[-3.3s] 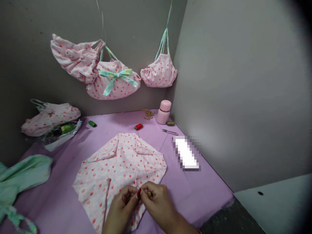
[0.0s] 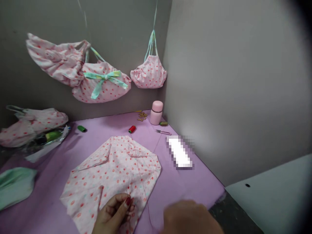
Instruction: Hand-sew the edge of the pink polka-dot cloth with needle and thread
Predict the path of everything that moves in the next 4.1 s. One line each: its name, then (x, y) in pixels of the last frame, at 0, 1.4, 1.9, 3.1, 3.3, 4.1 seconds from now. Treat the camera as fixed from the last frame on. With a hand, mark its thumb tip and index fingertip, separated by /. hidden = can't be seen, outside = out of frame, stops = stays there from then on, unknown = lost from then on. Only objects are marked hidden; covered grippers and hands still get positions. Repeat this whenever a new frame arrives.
sewing needle with red thread: (162, 229) (132, 200) (132, 200) (132, 199) (132, 199) (133, 194)
left hand: (131, 200)/(129, 200) (131, 204)/(133, 205) (132, 204)/(134, 205) (131, 203)/(133, 203) (132, 203)/(134, 204) (133, 206)/(136, 211)
right hand: (148, 214)/(144, 223) (137, 201)/(131, 210) (136, 201)/(131, 208) (136, 199)/(129, 207) (135, 200)/(128, 205) (134, 193)/(134, 193)

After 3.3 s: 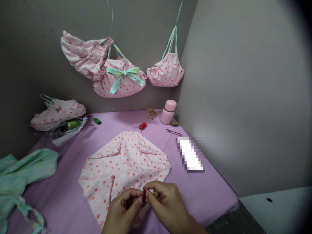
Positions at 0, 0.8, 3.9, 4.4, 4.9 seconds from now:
pink polka-dot cloth with folded corners: (124, 175) (124, 176) hidden (129, 167) (129, 167)
sewing needle with red thread: (144, 191) (146, 187) (143, 181) (168, 160) (157, 146)
left hand: (145, 195)/(146, 196) (145, 198)/(147, 204) unknown
right hand: (148, 192)/(141, 196) (147, 186)/(146, 186) (141, 184)/(142, 186) (169, 159)/(168, 161) unknown

